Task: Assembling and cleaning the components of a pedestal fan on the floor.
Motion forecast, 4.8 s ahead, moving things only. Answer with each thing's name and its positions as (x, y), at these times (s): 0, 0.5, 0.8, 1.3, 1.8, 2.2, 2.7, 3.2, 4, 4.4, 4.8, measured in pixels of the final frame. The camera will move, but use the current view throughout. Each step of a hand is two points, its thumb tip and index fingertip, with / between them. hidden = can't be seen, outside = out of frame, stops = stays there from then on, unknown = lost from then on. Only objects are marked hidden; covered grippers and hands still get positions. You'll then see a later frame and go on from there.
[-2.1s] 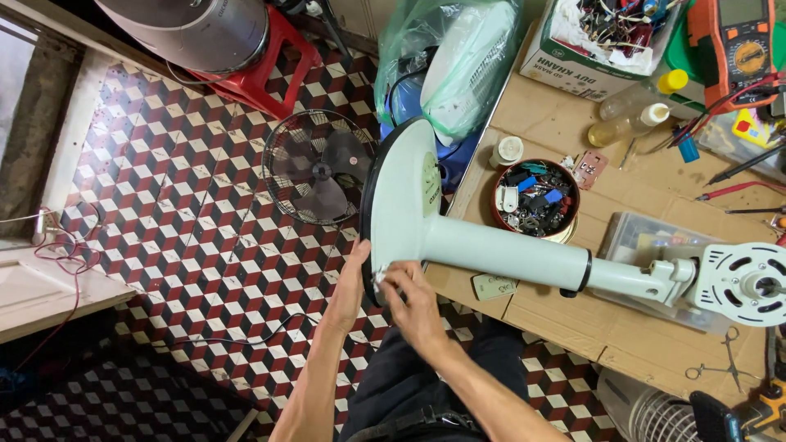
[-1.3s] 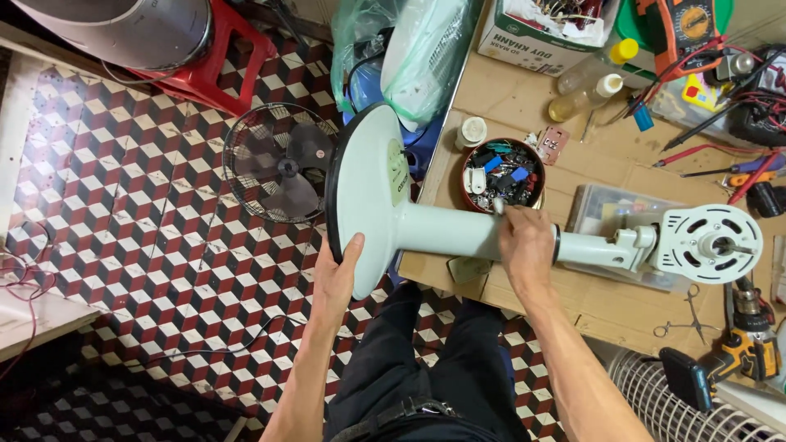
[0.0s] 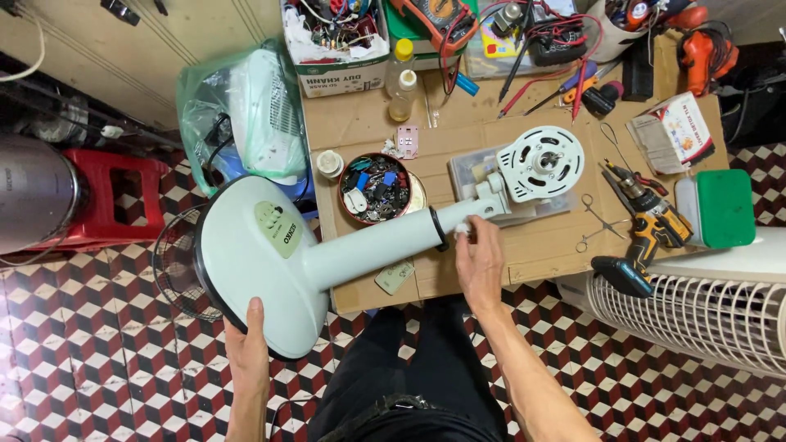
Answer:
pale green pedestal fan body: (393, 242) (393, 243) (397, 241) (390, 245) (384, 249) (389, 280) (399, 294) (394, 279) (388, 297) (387, 296) (377, 326)
small white cleaning rag: (462, 228) (472, 237) (477, 241) (476, 237) (467, 235) (471, 245) (479, 267) (470, 259) hidden hidden (476, 302)
left hand: (254, 301)/(244, 292) (255, 302)/(242, 294) (271, 303)/(224, 295) (431, 264)/(427, 209) (426, 263)/(424, 205) (425, 290)/(419, 226) (411, 323)/(403, 241) (405, 317)/(408, 231) (427, 319)/(412, 297) (431, 331)/(403, 289) (396, 378)/(399, 273)
right hand: (458, 237)/(463, 221) (442, 216)/(436, 211) (475, 240)/(472, 234) (476, 211)/(472, 208) (475, 191)/(470, 192) (484, 193)/(478, 195) (490, 201)/(479, 193) (498, 189)/(477, 191) (489, 200)/(481, 198) (491, 204)/(478, 204) (493, 236)/(478, 208)

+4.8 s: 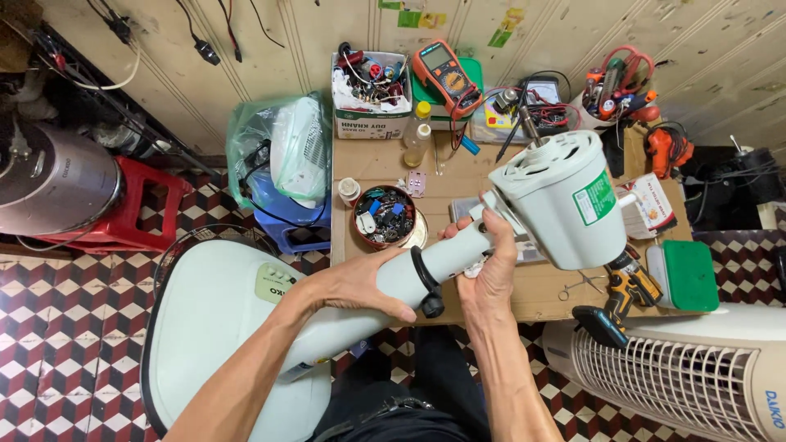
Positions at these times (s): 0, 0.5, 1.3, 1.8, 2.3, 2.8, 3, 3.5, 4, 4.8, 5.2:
pale green pedestal fan body: (395, 282) (406, 260) (376, 276) (402, 318) (420, 337) (423, 360) (409, 359) (384, 346) (386, 331) (357, 361) (346, 365)
small white cleaning rag: (474, 266) (478, 241) (470, 225) (490, 267) (525, 278) (601, 266) (582, 272) (525, 270) (541, 270) (467, 302) (444, 314)
left hand: (407, 321)/(414, 256) (443, 301)/(410, 214) (409, 305)/(373, 226) (428, 354)/(400, 277) (449, 374)/(420, 297) (432, 402)/(407, 329) (416, 396)/(395, 330) (399, 375)/(403, 367) (402, 350)/(413, 346) (381, 375)/(397, 368) (369, 378)/(384, 366)
right hand: (489, 211)/(479, 198) (482, 166)/(476, 148) (468, 153)/(447, 147) (501, 209)/(481, 191) (542, 219)/(513, 199) (627, 204)/(592, 183) (603, 212)/(574, 194) (547, 211)/(526, 201) (569, 214)/(546, 193) (465, 259)/(453, 211) (439, 269)/(431, 221)

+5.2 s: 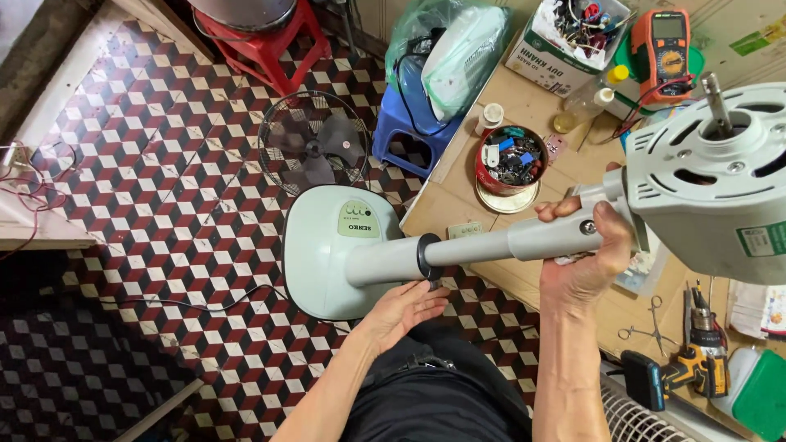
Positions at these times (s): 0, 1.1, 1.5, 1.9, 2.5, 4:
pale green pedestal fan body: (424, 257) (436, 262) (426, 256) (410, 249) (393, 247) (356, 259)
small white cleaning rag: (567, 258) (537, 261) (526, 262) hidden hidden hidden
left hand: (426, 283)/(437, 284) (421, 282)/(424, 290) (417, 282)/(416, 288) (403, 276)/(388, 283) (392, 275)/(387, 283) (372, 202)/(371, 167)
right hand: (606, 210)/(609, 165) (532, 222)/(518, 215) (530, 213)/(519, 198) (442, 227)/(456, 193) (381, 224)/(395, 210) (357, 240)/(374, 225)

